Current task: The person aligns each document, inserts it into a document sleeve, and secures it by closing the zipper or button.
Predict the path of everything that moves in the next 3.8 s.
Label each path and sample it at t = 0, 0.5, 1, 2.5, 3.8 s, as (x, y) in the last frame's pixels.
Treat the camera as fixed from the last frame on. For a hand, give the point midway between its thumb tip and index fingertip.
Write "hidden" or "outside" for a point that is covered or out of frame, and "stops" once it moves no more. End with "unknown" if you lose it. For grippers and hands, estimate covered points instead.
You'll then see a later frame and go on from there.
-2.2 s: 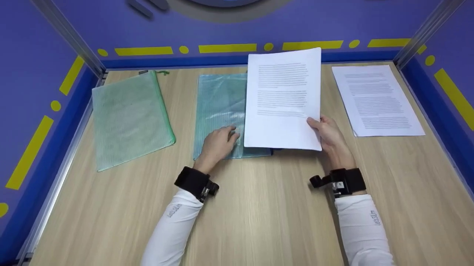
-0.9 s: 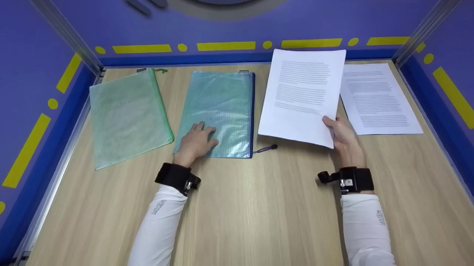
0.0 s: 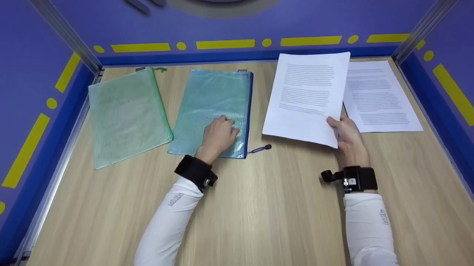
left hand: (239, 130) (248, 132) (248, 131) (241, 130) (239, 120)

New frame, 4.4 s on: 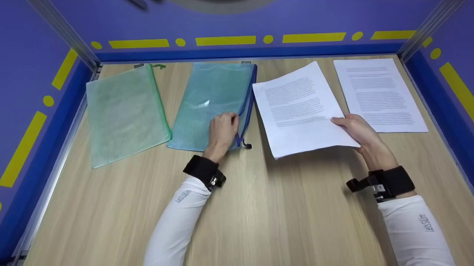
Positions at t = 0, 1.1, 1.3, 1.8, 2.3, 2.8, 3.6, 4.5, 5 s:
printed white paper document: (301, 111) (285, 105) (284, 104) (279, 101) (275, 101) (279, 101) (279, 101) (271, 104) (267, 108)
right hand: (330, 121) (313, 119) (311, 120) (309, 118) (307, 120) (310, 117) (310, 114) (297, 116) (301, 120)

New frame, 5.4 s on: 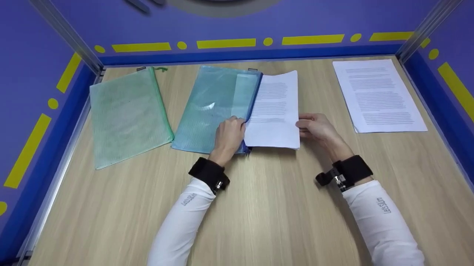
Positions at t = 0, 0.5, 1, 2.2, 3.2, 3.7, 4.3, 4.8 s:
printed white paper document: (265, 109) (252, 110) (242, 109) (229, 110) stops
left hand: (248, 125) (250, 126) (253, 126) (256, 127) (258, 127) (260, 133) (257, 153) (256, 156)
right hand: (299, 123) (285, 124) (277, 124) (264, 123) (265, 121) (277, 120) (282, 123) (285, 122)

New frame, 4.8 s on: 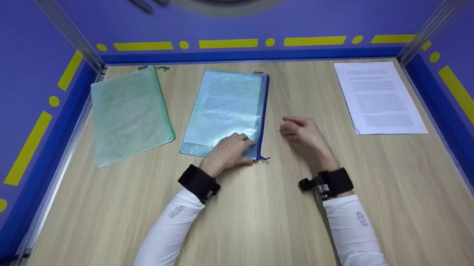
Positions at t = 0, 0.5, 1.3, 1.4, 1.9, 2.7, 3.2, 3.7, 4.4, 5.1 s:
blue mesh zipper pouch: (227, 113) (228, 110) (230, 108) (229, 109) (230, 109) (231, 109) (234, 110) (238, 108) (255, 101) (257, 102)
printed white paper document: (227, 110) (227, 108) (229, 106) (229, 107) (229, 107) (230, 108) (233, 108) (238, 107) (255, 100) (257, 102)
left hand: (257, 156) (258, 144) (259, 134) (258, 135) (258, 134) (259, 135) (261, 136) (257, 133) (241, 125) (219, 119)
right hand: (286, 123) (284, 122) (269, 136) (267, 137) (264, 142) (276, 130) (281, 129) (286, 128) (297, 124) (312, 121)

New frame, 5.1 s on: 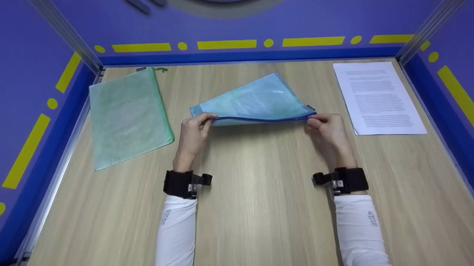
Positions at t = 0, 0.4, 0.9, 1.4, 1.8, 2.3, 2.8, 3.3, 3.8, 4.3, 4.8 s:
blue mesh zipper pouch: (256, 103) (252, 103) (248, 103) (253, 99) (259, 103) (266, 111) (274, 113) (271, 110) (269, 108) (271, 110) (271, 122)
printed white paper document: (256, 103) (253, 102) (249, 102) (253, 99) (260, 102) (267, 108) (274, 110) (271, 106) (269, 104) (270, 106) (270, 118)
left hand: (218, 121) (210, 119) (205, 119) (218, 118) (241, 126) (270, 147) (255, 133) (227, 121) (230, 126) (236, 131) (239, 140)
right hand: (311, 122) (321, 121) (330, 117) (312, 112) (302, 117) (289, 125) (294, 125) (298, 119) (298, 119) (308, 123) (307, 129)

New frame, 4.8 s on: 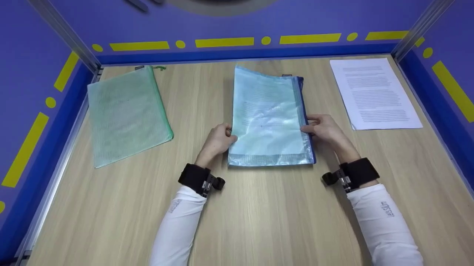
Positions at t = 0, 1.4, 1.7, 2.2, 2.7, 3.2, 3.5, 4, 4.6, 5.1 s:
blue mesh zipper pouch: (270, 118) (270, 119) (277, 113) (288, 106) (294, 101) stops
printed white paper document: (268, 115) (268, 115) (275, 110) (286, 103) (292, 98) stops
left hand: (238, 136) (252, 161) (260, 154) (273, 146) (281, 140) (283, 142) (283, 141) (272, 139) (220, 126) (165, 134)
right hand: (305, 125) (288, 151) (295, 145) (305, 136) (311, 129) (314, 129) (314, 128) (314, 127) (294, 122) (285, 123)

